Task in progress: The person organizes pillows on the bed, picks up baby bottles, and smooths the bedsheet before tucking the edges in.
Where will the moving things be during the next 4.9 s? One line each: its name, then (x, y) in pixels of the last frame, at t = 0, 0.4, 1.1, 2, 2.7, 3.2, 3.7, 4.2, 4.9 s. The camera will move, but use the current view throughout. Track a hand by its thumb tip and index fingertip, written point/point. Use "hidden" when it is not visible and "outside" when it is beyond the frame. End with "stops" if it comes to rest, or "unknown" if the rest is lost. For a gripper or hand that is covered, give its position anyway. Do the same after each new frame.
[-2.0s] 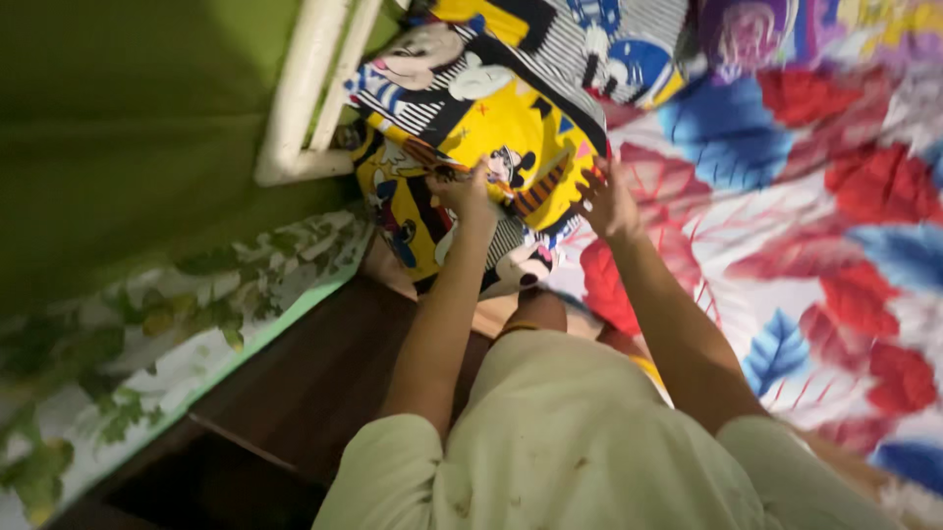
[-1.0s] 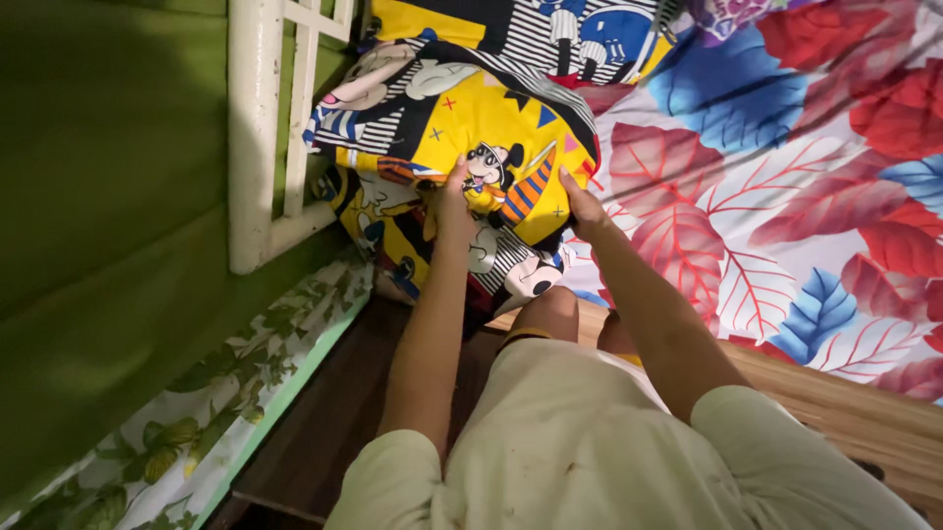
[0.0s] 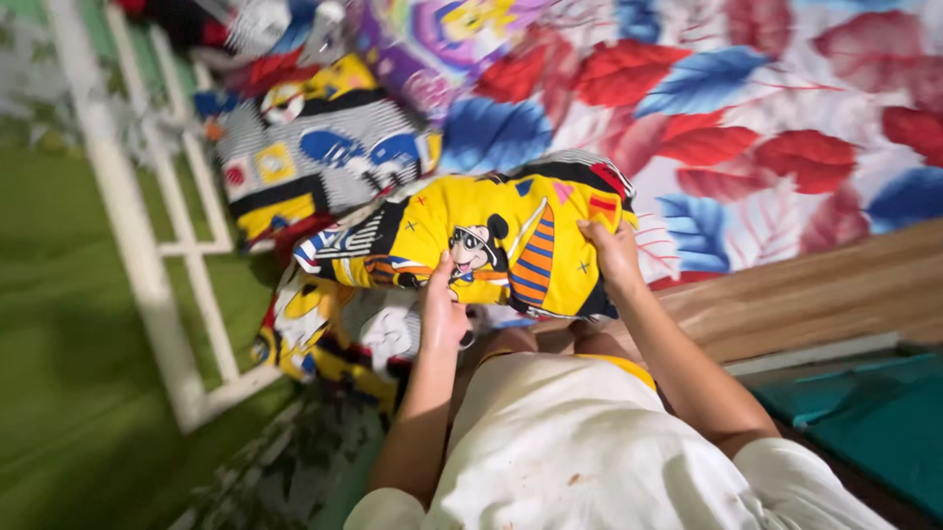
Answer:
yellow Mickey Mouse pillow: (471, 238) (598, 217) (740, 199) outside outside outside outside outside outside
left hand: (445, 256)/(456, 247) (650, 237)/(645, 223) (904, 174)/(893, 163) outside outside outside outside outside outside
right hand: (584, 224)/(578, 217) (819, 248)/(813, 235) outside outside outside outside outside outside outside

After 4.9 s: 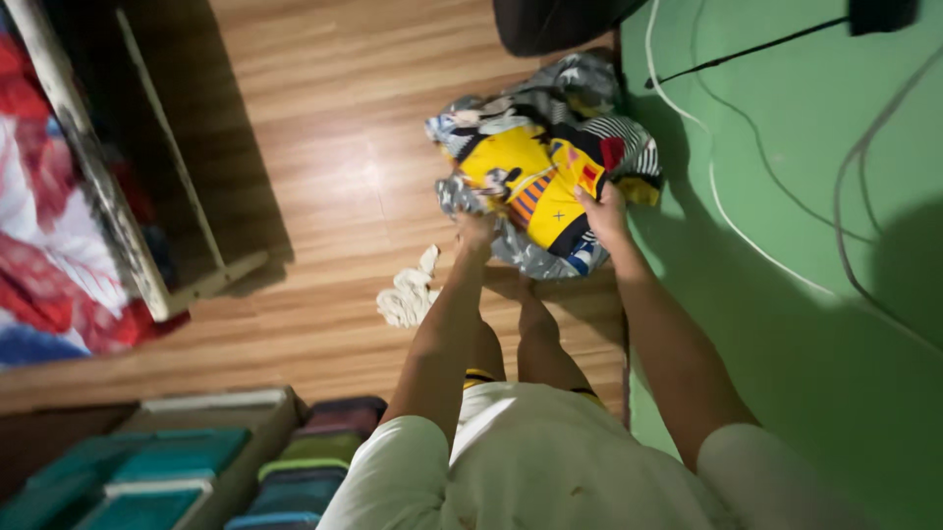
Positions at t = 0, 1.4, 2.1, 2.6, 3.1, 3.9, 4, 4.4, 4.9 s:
yellow Mickey Mouse pillow: (542, 180) (536, 155) (536, 155) hidden hidden hidden hidden hidden hidden
left hand: (496, 214)/(462, 201) (412, 322)/(400, 308) (211, 471)/(198, 462) (45, 500)/(28, 493) outside outside outside outside outside
right hand: (576, 187)/(580, 176) (429, 279)/(410, 259) (183, 405)/(151, 382) outside outside outside outside outside outside

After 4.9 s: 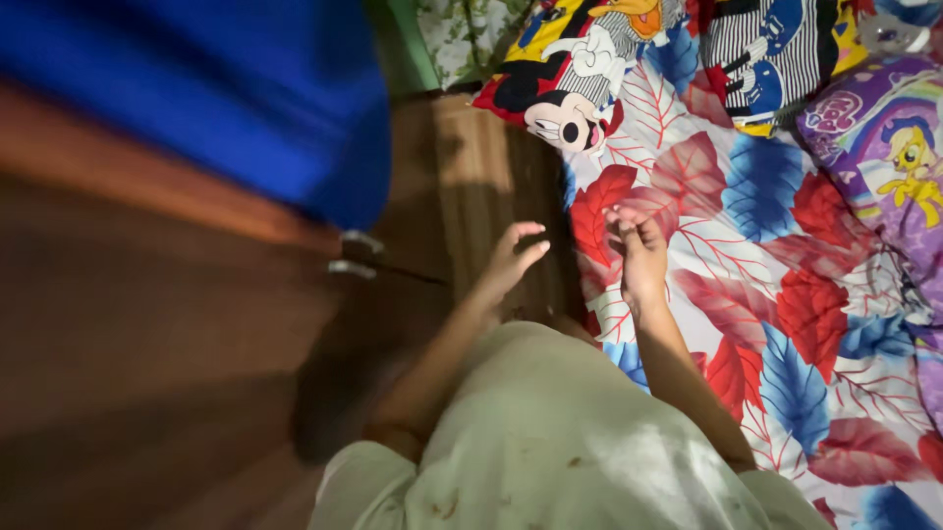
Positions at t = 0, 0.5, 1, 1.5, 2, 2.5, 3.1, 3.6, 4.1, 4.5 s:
Donald Duck pillow: (578, 71) (578, 71) (578, 71) (578, 71) (569, 62) (595, 50) (679, 125) (692, 288) (708, 462) outside
left hand: (543, 247)/(539, 230) (542, 129)/(537, 120) (542, 60)/(536, 55) (543, 43)/(532, 35) (526, 49)/(512, 60) (558, 13)/(560, 20) (648, 67)/(650, 76) (677, 224)/(682, 230) (711, 395)/(717, 397) outside
right hand: (627, 222)/(621, 215) (624, 112)/(624, 103) (627, 51)/(636, 58) (604, 92)/(618, 110) (580, 92)/(600, 118) (628, 43)/(633, 62) (652, 158)/(664, 173) (630, 329)/(639, 340) (637, 493)/(645, 518) outside

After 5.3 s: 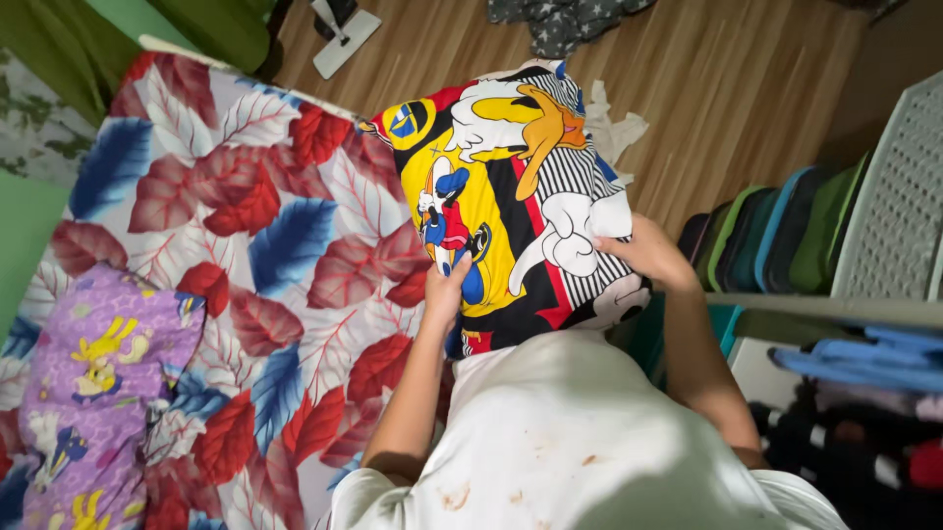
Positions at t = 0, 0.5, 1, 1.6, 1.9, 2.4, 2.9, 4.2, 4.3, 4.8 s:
Donald Duck pillow: (508, 206) (563, 84) outside outside outside outside outside outside stops
left hand: (468, 258)/(468, 250) (524, 112)/(524, 111) outside outside outside outside outside outside outside outside
right hand: (597, 244)/(597, 227) (649, 104)/(651, 93) outside outside outside outside outside outside outside outside

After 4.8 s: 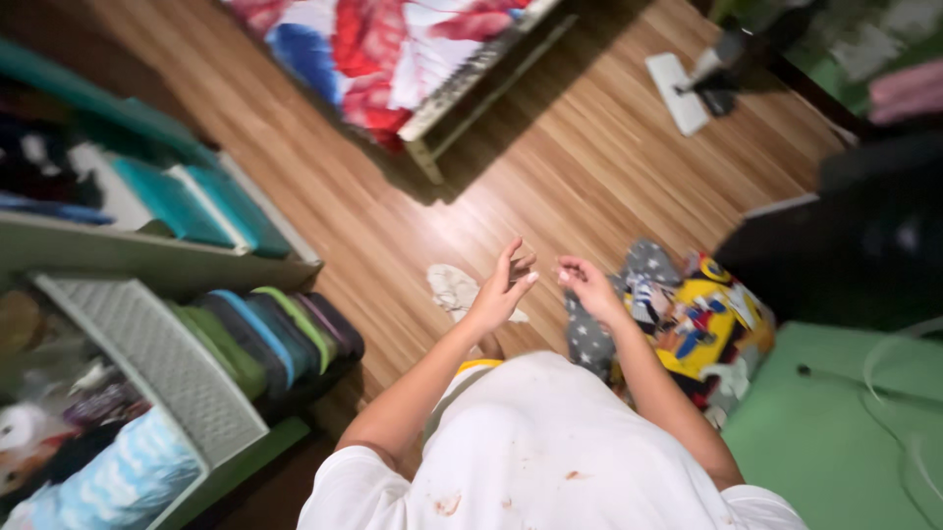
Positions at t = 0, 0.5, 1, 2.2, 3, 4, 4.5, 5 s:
left hand: (532, 278)/(517, 241) (397, 204)/(382, 178) (313, 116)/(308, 101) outside outside outside outside outside
right hand: (563, 273)/(560, 261) (459, 202)/(457, 195) (356, 71)/(353, 67) outside outside outside outside outside

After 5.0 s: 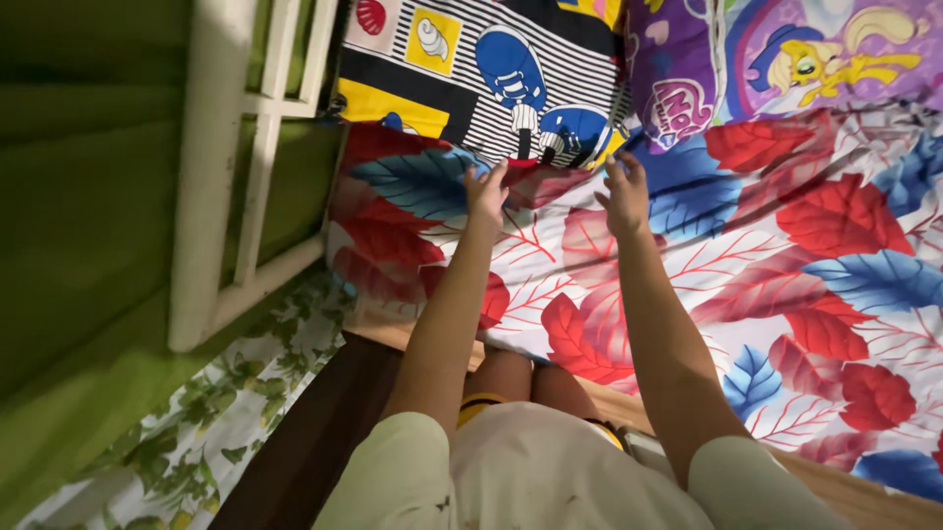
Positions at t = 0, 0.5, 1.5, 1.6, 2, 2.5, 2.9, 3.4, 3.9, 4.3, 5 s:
striped pillow with blue shoe print: (479, 74) (474, 92) (501, 206) (511, 219) (602, 276) (759, 407) (841, 449) (938, 514) outside outside outside
left hand: (503, 164)/(477, 162) (514, 163)/(503, 131) (515, 271)/(510, 288) (527, 286)/(521, 302) (618, 363)/(608, 353) (803, 519)/(790, 501) outside/(905, 522) outside outside outside outside
right hand: (611, 161)/(621, 155) (597, 126)/(596, 132) (613, 284)/(601, 275) (626, 302)/(611, 297) (745, 441)/(735, 417) outside outside outside outside outside outside

